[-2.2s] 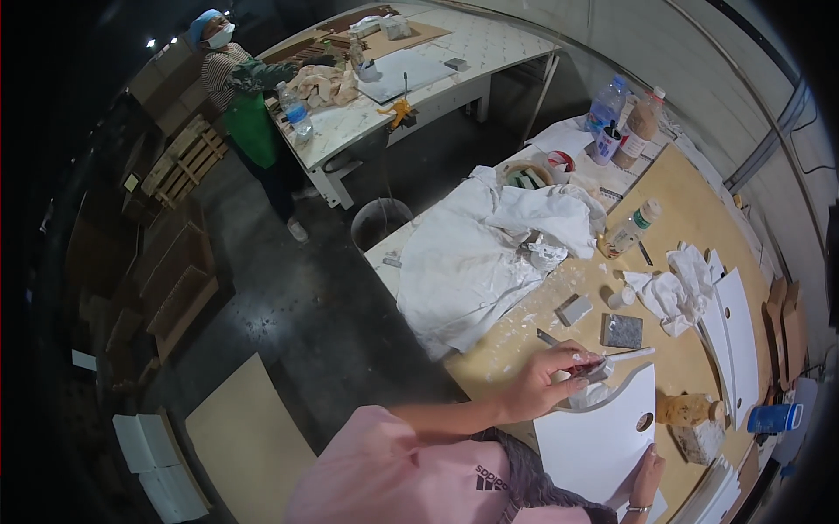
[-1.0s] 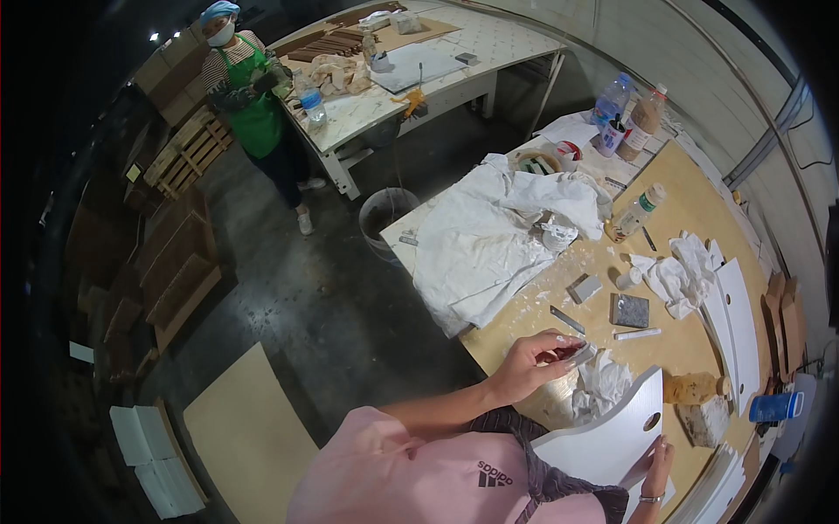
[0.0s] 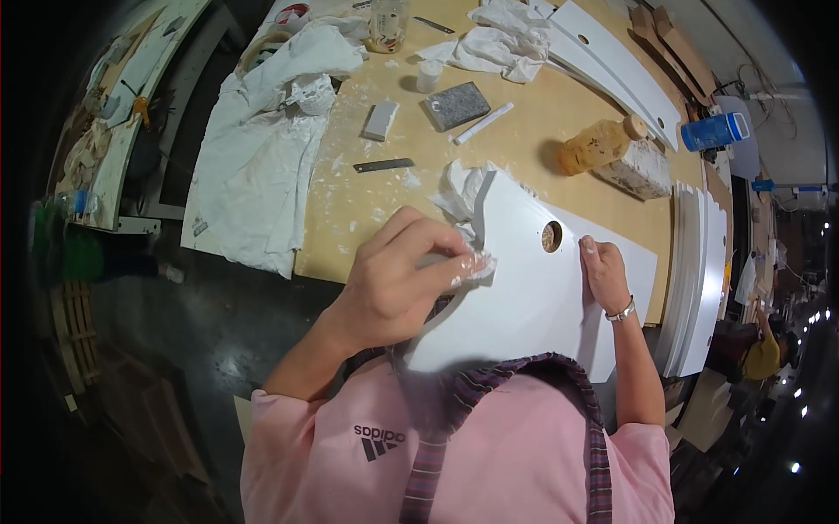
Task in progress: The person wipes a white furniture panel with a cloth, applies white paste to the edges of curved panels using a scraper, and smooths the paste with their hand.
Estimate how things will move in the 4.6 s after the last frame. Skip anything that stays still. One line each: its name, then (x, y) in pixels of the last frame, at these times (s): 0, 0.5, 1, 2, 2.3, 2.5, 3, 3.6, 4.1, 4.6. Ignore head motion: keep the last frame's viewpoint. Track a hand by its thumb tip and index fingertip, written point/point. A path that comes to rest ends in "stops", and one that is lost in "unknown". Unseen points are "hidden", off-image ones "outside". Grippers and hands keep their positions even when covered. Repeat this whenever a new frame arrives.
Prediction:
white curved panel with round holes: (518, 295) (533, 284) (534, 282) (541, 234) (547, 235) (547, 235) (544, 232) (537, 240) (516, 249) (554, 245)
small folded sandpaper piece: (477, 269) (452, 276) (410, 251) (382, 163) (388, 163) (397, 160) (393, 159) (371, 156) (392, 183) (268, 189)
left hand: (448, 270)/(476, 257) (419, 272)/(455, 263) (395, 253)/(427, 245) (374, 182)/(380, 149) (380, 179)/(385, 146) (388, 176)/(394, 142) (383, 172)/(388, 142) (363, 170)/(365, 140) (368, 191)/(391, 178) (278, 195)/(276, 180)
right hand: (584, 236)/(591, 267) (606, 236)/(610, 270) (607, 241)/(610, 277) (598, 201)/(607, 234) (602, 203)/(605, 236) (599, 210)/(598, 233) (593, 213)/(592, 233) (592, 210)/(600, 235) (586, 216)/(594, 245) (623, 211)/(626, 239)

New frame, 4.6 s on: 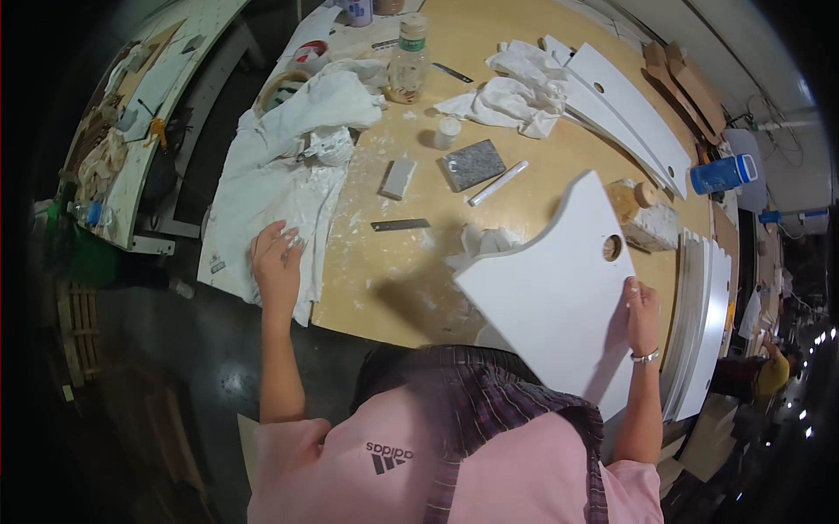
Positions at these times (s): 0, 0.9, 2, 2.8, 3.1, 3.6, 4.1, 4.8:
white curved panel with round holes: (561, 301) (577, 316) (574, 318) (583, 318) stops
crumpled white wiping cloth: (485, 245) (470, 264) (453, 302) (410, 287) (430, 270) (412, 267) (447, 262) (456, 238)
left hand: (297, 247)/(295, 233) (458, 275)/(460, 257) (432, 287)/(441, 258) (381, 266)/(388, 244) (420, 283)/(426, 242) (381, 251)/(381, 249) (440, 270)/(438, 257) (423, 234)/(418, 214)
right hand: (629, 278)/(630, 301) (622, 286)/(632, 301) (530, 297)/(537, 264) (467, 301)/(462, 286) (468, 289)/(464, 302) (533, 297)/(534, 302) (543, 292)/(558, 261) (563, 295)/(564, 292)

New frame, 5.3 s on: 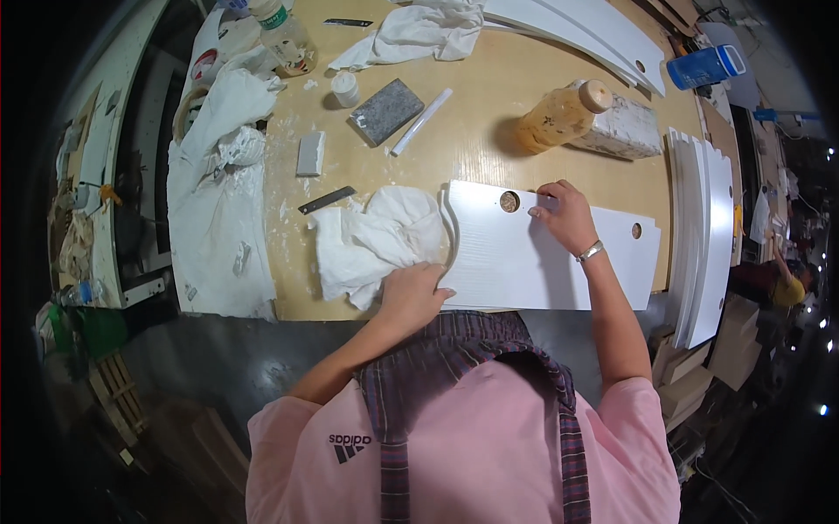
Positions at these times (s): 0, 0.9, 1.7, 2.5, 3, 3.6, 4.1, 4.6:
white curved panel with round holes: (548, 252) (490, 272) (495, 283) (492, 306) (492, 304) (492, 293) stops
paste-covered metal scraper: (225, 155) (227, 167) (339, 248) (386, 273) (388, 268) (356, 301) (366, 299) (368, 306)
left hand: (451, 291)/(440, 271) (219, 179)/(215, 167) (293, 242)/(294, 233) (346, 277)/(345, 263) (344, 273)/(343, 259) (324, 301)/(325, 287) (331, 302)/(334, 285) (332, 304)/(336, 289)
right hand: (538, 211)/(544, 193) (547, 235)/(566, 249) (557, 246)/(562, 258) (552, 267)/(563, 274) (551, 265)/(562, 272) (549, 254)/(557, 256) (548, 257)/(559, 244) (549, 260)/(558, 249)

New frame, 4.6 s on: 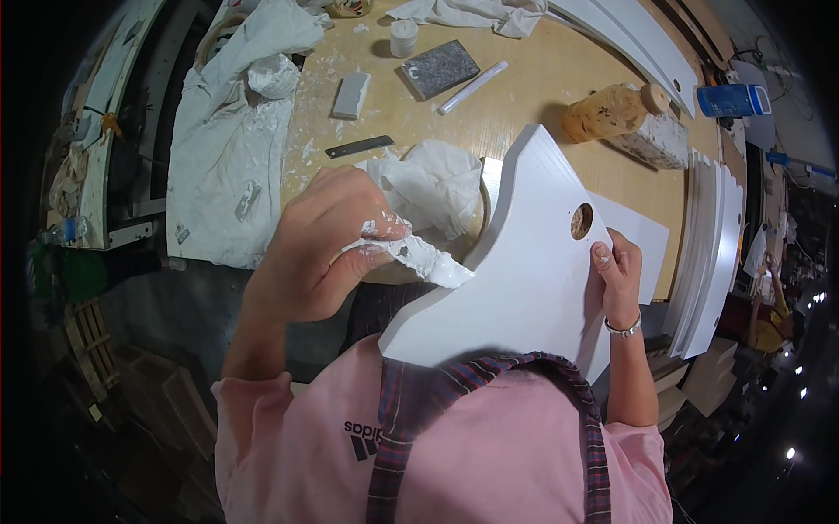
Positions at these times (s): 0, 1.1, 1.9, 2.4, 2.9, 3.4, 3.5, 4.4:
paste-covered metal scraper: (419, 257) (366, 282) (363, 265) (357, 274) (360, 273) (364, 285) stops
left hand: (380, 247)/(394, 228) (345, 271)/(349, 257) (338, 265)/(334, 251) (335, 276)/(331, 260) (326, 261)/(320, 264) (329, 276)/(331, 287) stops
right hand: (594, 243)/(594, 237) (596, 243)/(598, 237) (592, 240)/(598, 234) (588, 240)/(597, 232) (594, 241)/(596, 241) (598, 241)/(595, 247) (599, 241)/(595, 247) (602, 238)/(610, 267)

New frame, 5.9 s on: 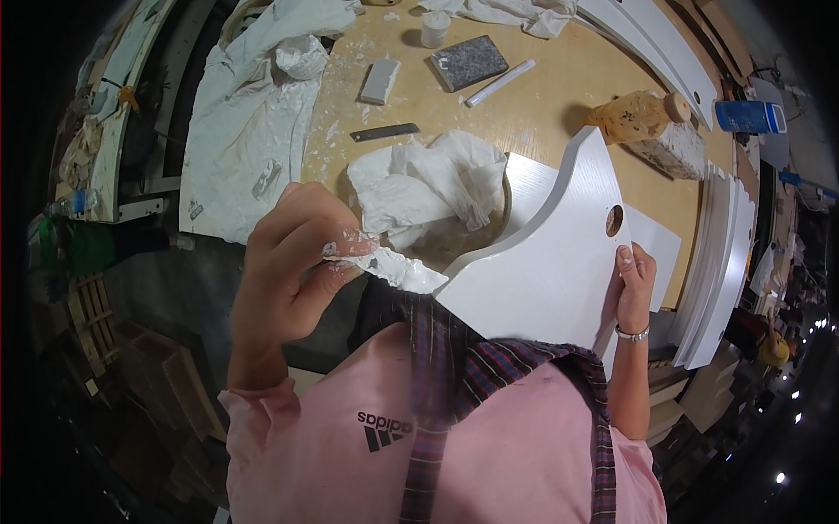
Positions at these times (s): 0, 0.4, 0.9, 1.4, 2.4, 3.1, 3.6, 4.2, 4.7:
white curved panel with round holes: (558, 272) (559, 273) (550, 272) (560, 271) (535, 265) (540, 272) (536, 265) (548, 269) (549, 259)
crumpled white wiping cloth: (429, 189) (429, 189) (429, 189) (451, 180) (549, 121) (488, 148) (472, 89) (461, 158) (389, 212)
paste-covered metal scraper: (396, 267) (389, 270) (262, 92) (280, 73) stops
left hand: (363, 270)/(361, 253) (357, 271)/(354, 255) (265, 105)/(261, 86) (411, 174)/(423, 134) (525, 136)/(543, 105) (546, 102)/(540, 82) (519, 82)/(516, 66) (481, 258)/(510, 259) (390, 230)/(415, 219)
right hand: (624, 241)/(625, 269) (624, 241)/(626, 270) (620, 249)/(615, 265) (631, 258)/(625, 271) (606, 247)/(618, 263) (598, 265)/(627, 294) (598, 250)/(622, 280) (601, 249)/(615, 271) (617, 251)/(625, 281)

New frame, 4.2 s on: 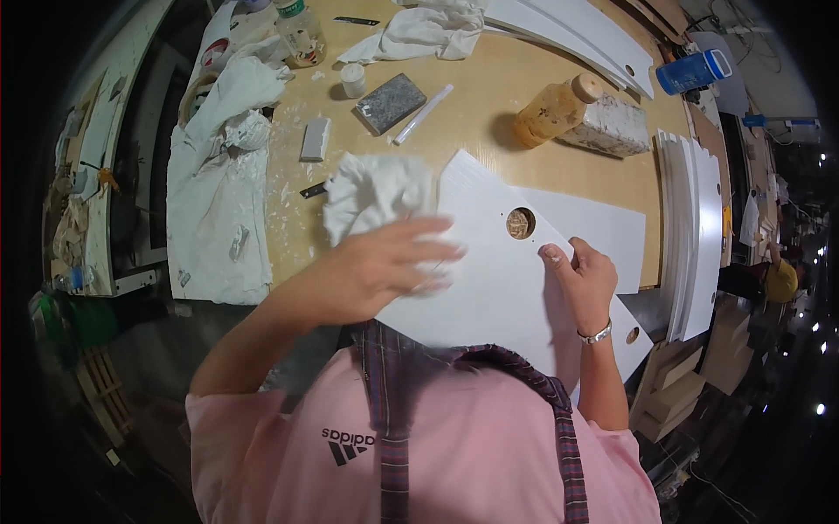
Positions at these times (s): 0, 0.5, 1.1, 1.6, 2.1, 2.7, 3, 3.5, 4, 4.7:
white curved panel with round holes: (496, 278) (497, 268) (520, 275) (511, 276) (502, 259) (509, 265) (510, 270) stops
crumpled white wiping cloth: (376, 199) (328, 258) (341, 255) (364, 223) stops
paste-covered metal scraper: (227, 156) (227, 156) (227, 156) (227, 156) (223, 148) (271, 232) (268, 242) (262, 247) (277, 247) (284, 252)
left hand: (412, 282)/(437, 277) (332, 273)/(349, 260) (336, 228)/(341, 216) (253, 191)/(253, 187) (220, 156)/(220, 148) (289, 253)/(302, 230) (289, 262)/(303, 241) (287, 267)/(303, 243) (288, 257)/(304, 238) (293, 263)/(301, 267)
right hand: (539, 247)/(566, 264) (559, 244)/(581, 271) (584, 252)/(587, 276) (575, 243)/(587, 270) (565, 225)/(582, 253) (573, 227)/(581, 254) (575, 231)/(580, 258) (576, 233)/(580, 258) unknown

